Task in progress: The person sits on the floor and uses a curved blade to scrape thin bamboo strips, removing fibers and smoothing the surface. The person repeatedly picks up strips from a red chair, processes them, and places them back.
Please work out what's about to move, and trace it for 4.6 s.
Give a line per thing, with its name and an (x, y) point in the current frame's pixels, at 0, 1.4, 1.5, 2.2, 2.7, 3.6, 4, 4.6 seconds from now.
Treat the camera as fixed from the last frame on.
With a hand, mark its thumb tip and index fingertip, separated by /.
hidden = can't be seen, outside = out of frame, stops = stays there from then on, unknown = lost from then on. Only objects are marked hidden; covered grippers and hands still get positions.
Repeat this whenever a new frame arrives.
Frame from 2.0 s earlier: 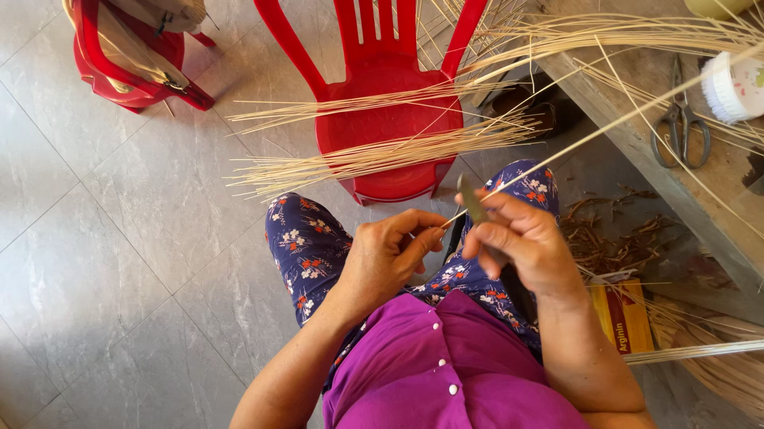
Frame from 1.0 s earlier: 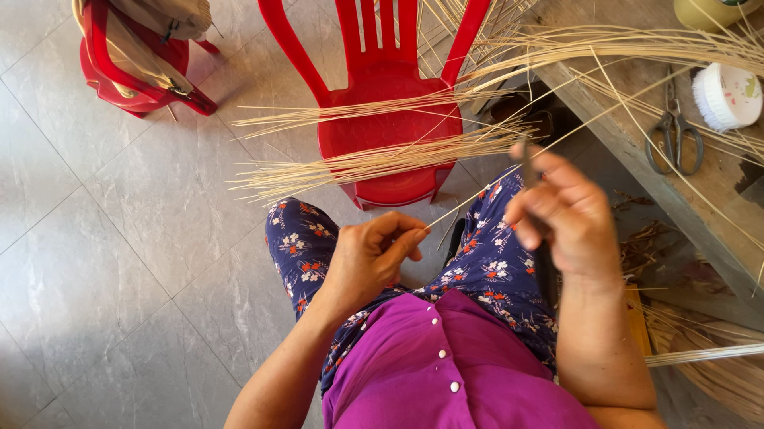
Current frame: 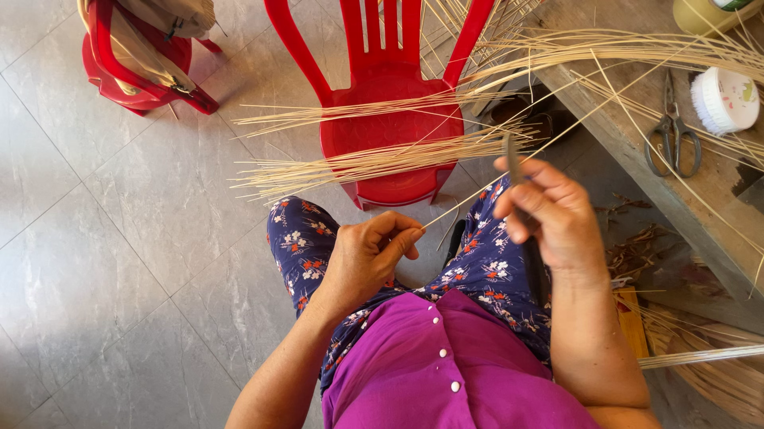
knife with black handle: (525, 217) (484, 254) (471, 257) (462, 262) (492, 245) (476, 245) (510, 231) (520, 228)
thin bamboo strip: (543, 149) (523, 156) (538, 156) (570, 183) (534, 158) (493, 176) (475, 187) (459, 195)
left hand: (416, 233)/(418, 233) (400, 230)/(403, 221) (406, 226)/(406, 216) (422, 229)/(422, 225) (394, 242)/(397, 242) (408, 231)/(415, 226) (359, 242)/(368, 238) (375, 231)/(382, 226)
right hand: (516, 185)/(501, 164) (474, 227)/(460, 191) (460, 237)/(443, 203) (444, 244)/(430, 213) (478, 215)/(463, 195) (461, 215)/(449, 196) (500, 197)/(487, 175) (511, 194)/(499, 171)

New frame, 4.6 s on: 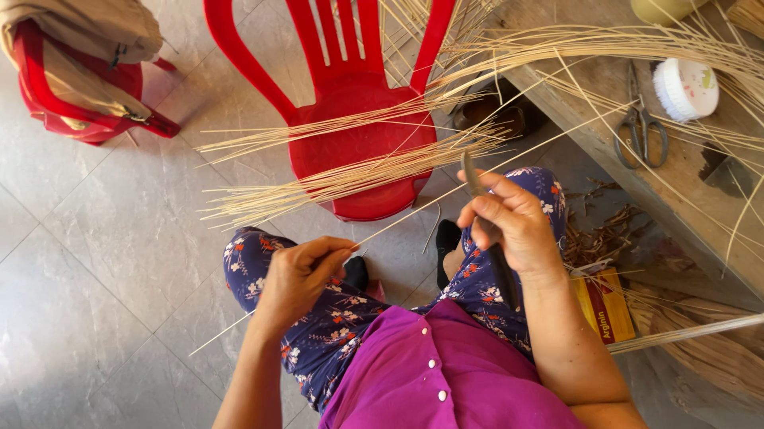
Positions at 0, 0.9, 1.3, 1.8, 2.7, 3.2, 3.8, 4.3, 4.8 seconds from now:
knife with black handle: (491, 232) (540, 206) (540, 201) (539, 195) (543, 199) (545, 199) (451, 176) (447, 172) (458, 165)
thin bamboo strip: (427, 205) (357, 117) (358, 119) hidden hidden hidden hidden hidden hidden
left hand: (346, 251)/(353, 244) (293, 128)/(293, 128) (311, 125)/(313, 126) (390, 138)/(385, 139) (413, 142)/(424, 126) (424, 145)/(435, 141) (426, 143)/(436, 136) (411, 128)/(408, 124) (410, 167)/(394, 133)
right hand: (478, 199)/(465, 176) (541, 167)/(531, 148) (542, 166)/(531, 151) (540, 159)/(528, 144) (547, 165)/(535, 150) (549, 164)/(537, 149) (441, 125)/(439, 125) (442, 129)/(440, 132) (461, 124)/(459, 125)

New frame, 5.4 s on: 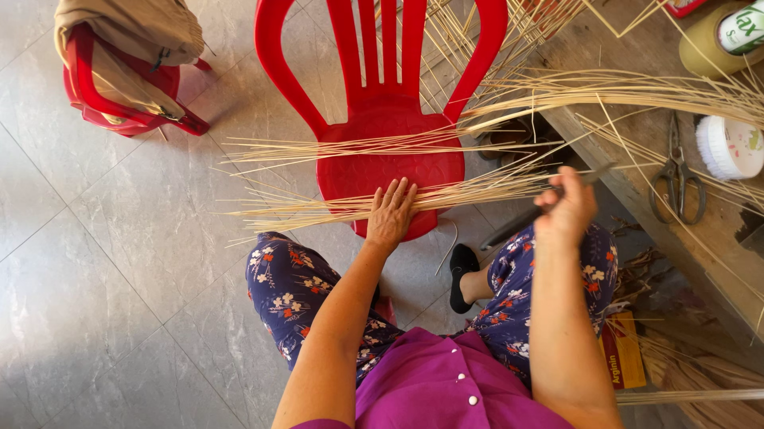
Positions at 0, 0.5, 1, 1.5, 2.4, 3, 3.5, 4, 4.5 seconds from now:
knife with black handle: (547, 203) (612, 240) (715, 299) (640, 304) (492, 311) (487, 314) (499, 330) (520, 326) (564, 317)
thin bamboo strip: (460, 191) (494, 220) (557, 273) (542, 297) (479, 252) (487, 260) (513, 258) (492, 290) (491, 302)
left hand: (418, 207)/(415, 182) (408, 200)/(401, 167) (497, 346)/(519, 346) (489, 340)/(499, 314) (448, 297)/(455, 286) (454, 302)/(453, 298) (454, 309)/(456, 300) (446, 324)/(451, 321) (431, 333)/(437, 329)

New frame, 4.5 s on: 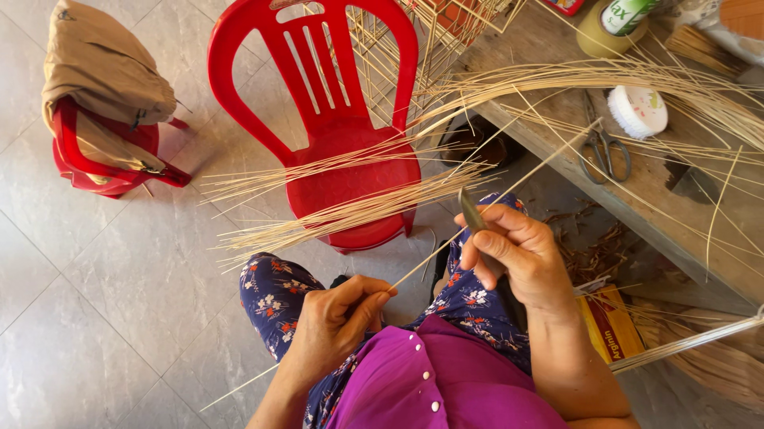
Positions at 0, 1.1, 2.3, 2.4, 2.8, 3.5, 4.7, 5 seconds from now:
knife with black handle: (493, 259) (573, 240) (471, 269) (479, 263) (515, 240) (459, 276) (514, 242) (470, 274)
thin bamboo strip: (430, 257) (396, 238) (475, 202) (478, 204) (460, 228) (480, 194) (478, 218) (481, 200)
left hand: (383, 295)/(389, 292) (360, 277)/(367, 274) (398, 276)/(403, 272) (397, 277)/(402, 273) (389, 279)/(389, 279) (396, 263)/(399, 258) (387, 284)/(391, 277) (404, 262)/(410, 255)
right hand: (480, 235)/(462, 223) (578, 211)/(567, 164) (455, 245)/(439, 234) (463, 240)/(446, 228) (508, 208)/(493, 190) (444, 256)/(428, 233) (508, 209)/(496, 190) (461, 249)/(444, 215)

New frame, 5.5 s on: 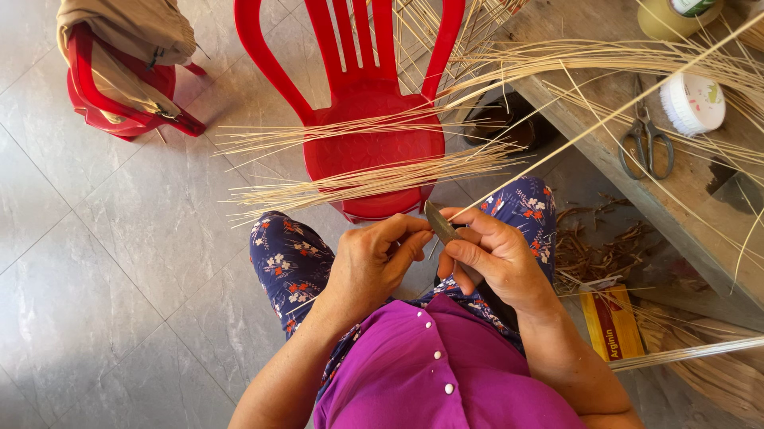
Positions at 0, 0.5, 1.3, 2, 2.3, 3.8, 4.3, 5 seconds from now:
knife with black handle: (470, 265) (504, 248) (508, 256) (474, 262) (504, 245) (493, 253) (539, 235) (467, 272)
thin bamboo strip: (525, 173) (528, 174) (519, 171) (543, 166) (552, 161) (517, 168) (575, 153) (564, 149)
left hand: (426, 236)/(428, 229) (417, 246)/(420, 242) (419, 237)/(423, 232) (423, 240)/(427, 231) (415, 244)/(423, 236) (427, 238)/(425, 230) (413, 242)/(414, 237) (430, 238)/(434, 229)
right hand: (453, 245)/(439, 219) (491, 220)/(475, 202) (501, 227)/(486, 189) (462, 238)/(447, 217) (493, 218)/(477, 202) (470, 216)/(456, 198) (534, 208)/(522, 175) (455, 253)/(441, 221)

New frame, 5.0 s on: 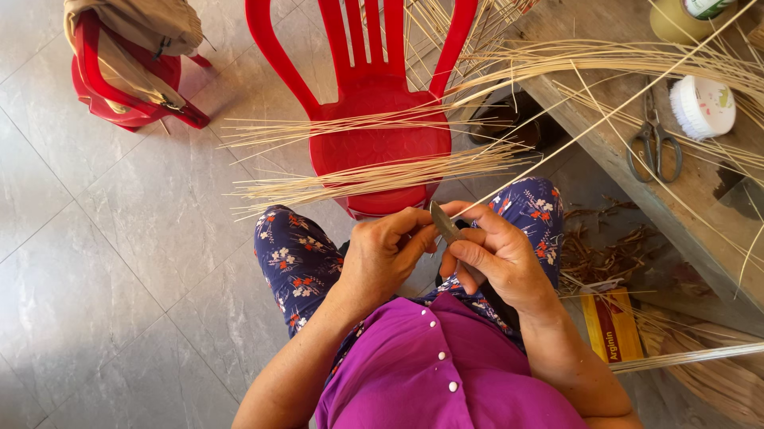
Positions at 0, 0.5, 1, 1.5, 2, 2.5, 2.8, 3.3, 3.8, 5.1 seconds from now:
knife with black handle: (470, 265) (470, 265) (506, 248) (521, 250) (539, 234) (528, 245) (504, 257) (602, 226) (563, 227) (545, 250)
thin bamboo strip: (573, 141) (582, 143) (588, 142) (600, 139) (596, 143) (593, 115) (597, 121) (584, 120) (589, 156) (367, 121)
left hand: (434, 229)/(438, 220) (434, 235)/(440, 222) (417, 242)/(424, 232) (400, 243)/(406, 231) (392, 245)/(401, 229) (438, 227)/(445, 211) (437, 230)/(445, 213) (417, 233)/(426, 221) (368, 257)/(377, 245) (325, 124)/(334, 116)
right hand: (459, 244)/(445, 213) (455, 243)/(441, 212) (496, 221)/(481, 198) (513, 218)/(500, 185) (533, 202)/(523, 171) (518, 218)/(511, 177) (486, 242)/(488, 183) (611, 192)/(619, 143) (566, 187)/(549, 160) (549, 210)/(539, 197)

